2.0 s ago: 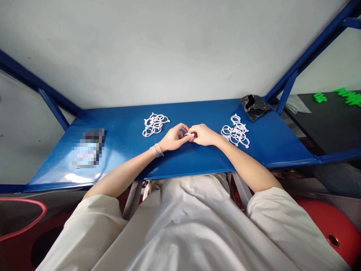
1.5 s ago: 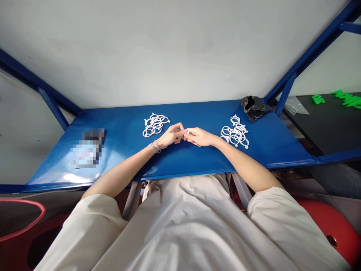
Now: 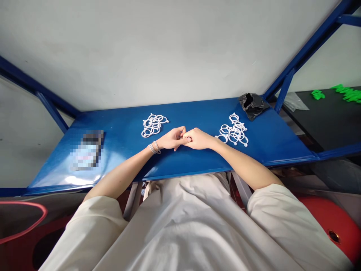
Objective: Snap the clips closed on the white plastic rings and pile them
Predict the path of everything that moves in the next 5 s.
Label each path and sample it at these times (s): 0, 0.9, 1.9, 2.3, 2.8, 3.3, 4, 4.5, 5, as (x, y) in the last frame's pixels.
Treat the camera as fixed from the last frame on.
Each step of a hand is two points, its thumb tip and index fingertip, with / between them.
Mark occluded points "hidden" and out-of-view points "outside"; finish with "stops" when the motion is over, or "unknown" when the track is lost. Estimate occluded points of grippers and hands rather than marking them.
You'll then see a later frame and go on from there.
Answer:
white plastic clip ring: hidden (186, 131) (188, 125) (185, 129) (185, 130) hidden hidden (190, 136) (190, 138)
left hand: (192, 143)/(182, 137) (185, 135)/(184, 133) (190, 130)/(186, 131) (186, 125)/(183, 132) (187, 128)/(184, 135) (189, 133)/(186, 136) (189, 133)/(184, 134) (188, 135)/(184, 135) (187, 136)/(185, 135)
right hand: (183, 143)/(192, 143) (182, 134)/(185, 127) (183, 126)/(183, 121) (182, 130)/(192, 136) (183, 129)/(188, 137) (186, 132)/(191, 140) (182, 130)/(187, 138) (223, 125)/(216, 122) unknown

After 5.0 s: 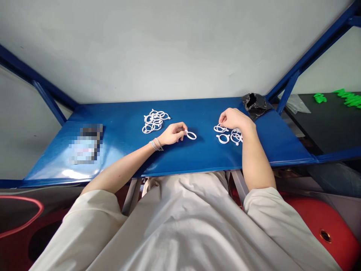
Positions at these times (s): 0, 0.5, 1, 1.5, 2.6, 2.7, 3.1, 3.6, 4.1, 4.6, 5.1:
white plastic clip ring: (191, 135) (191, 136) (191, 136) (190, 135) (166, 114) stops
white plastic clip ring: (223, 126) (219, 124) (219, 127) (220, 128) (198, 125) (195, 129) (191, 130) (191, 134) hidden hidden hidden
white plastic clip ring: hidden (217, 132) (217, 132) (215, 133) (194, 130) (191, 132) (188, 139) stops
left hand: (188, 133)/(186, 133) (188, 133)/(186, 133) (190, 133)/(186, 134) (187, 131)/(185, 132) (190, 134)/(190, 126) (193, 136)/(193, 130) (189, 131)/(190, 132) (194, 138)/(187, 138) (196, 137)/(185, 141) (195, 137)/(187, 142) (193, 136)/(187, 143)

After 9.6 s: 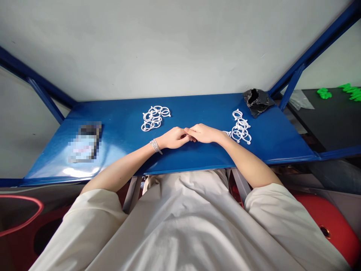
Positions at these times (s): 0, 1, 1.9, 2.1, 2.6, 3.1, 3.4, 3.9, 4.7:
left hand: (191, 137)/(193, 142) (190, 137)/(193, 142) (190, 137)/(193, 142) (190, 137)/(193, 142) (191, 137)/(193, 142) (190, 137)/(193, 142) (190, 137)/(192, 142) (191, 129)/(187, 124) (184, 118)/(184, 125)
right hand: (180, 130)/(193, 141) (180, 130)/(193, 141) (180, 131)/(193, 142) (179, 131)/(193, 142) (180, 131)/(193, 141) (179, 131)/(193, 142) (180, 132)/(193, 141) (185, 119)/(190, 127) (184, 133)/(192, 138)

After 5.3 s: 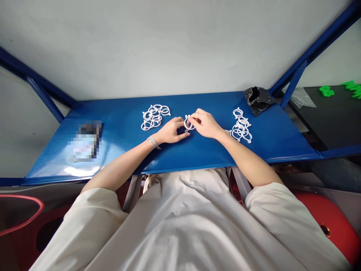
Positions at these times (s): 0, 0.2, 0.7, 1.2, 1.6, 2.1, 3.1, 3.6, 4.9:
white plastic clip ring: (190, 123) (189, 125) (188, 122) (191, 123) (187, 122) (179, 118) (167, 111) hidden (168, 115)
white plastic clip ring: (188, 132) (188, 132) (188, 132) (188, 132) (188, 132) (191, 131) (195, 129) (194, 130) hidden
left hand: (189, 134)/(189, 130) (192, 134)/(189, 131) (191, 130)/(183, 130) (187, 123)/(184, 123) (186, 121)/(184, 126) (187, 124)/(183, 130) (167, 110)/(166, 114) (180, 119)/(177, 120) (195, 134)/(188, 138)
right hand: (189, 119)/(190, 126) (188, 120)/(191, 127) (183, 126)/(188, 126) (187, 124)/(188, 127) (182, 123)/(188, 130) (185, 124)/(190, 132) (189, 137)/(190, 125) (187, 134)/(191, 127) (178, 144)/(193, 135)

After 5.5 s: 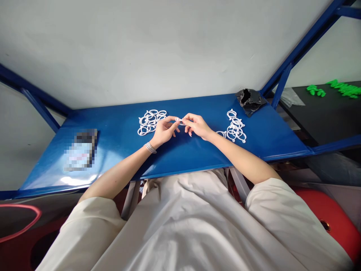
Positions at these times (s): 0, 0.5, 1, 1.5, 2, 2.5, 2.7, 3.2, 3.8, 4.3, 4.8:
white plastic clip ring: (180, 122) (181, 125) hidden hidden hidden (183, 128) (183, 124) (158, 117) hidden hidden hidden
white plastic clip ring: (220, 135) (220, 135) (220, 135) (220, 135) (220, 135) (220, 135) (220, 135) (220, 135) (214, 135) (187, 131) (179, 137)
left hand: (181, 122)/(180, 121) (181, 125)/(184, 122) (182, 125)/(180, 128) (183, 127)/(180, 133) (184, 128)/(178, 133) (181, 123)/(178, 123) (182, 124)/(178, 124) (162, 113)/(159, 117) (174, 123)/(173, 123) (188, 133)/(186, 128) (186, 137)/(175, 136)
right hand: (178, 120)/(183, 123) (178, 130)/(176, 120) (181, 125)/(184, 129) (180, 127)/(184, 134) (181, 128)/(184, 134) (178, 125)/(182, 124) (178, 123)/(182, 123) (209, 127)/(211, 124) (210, 135)/(212, 133) (188, 133)/(191, 131) (177, 142)/(191, 133)

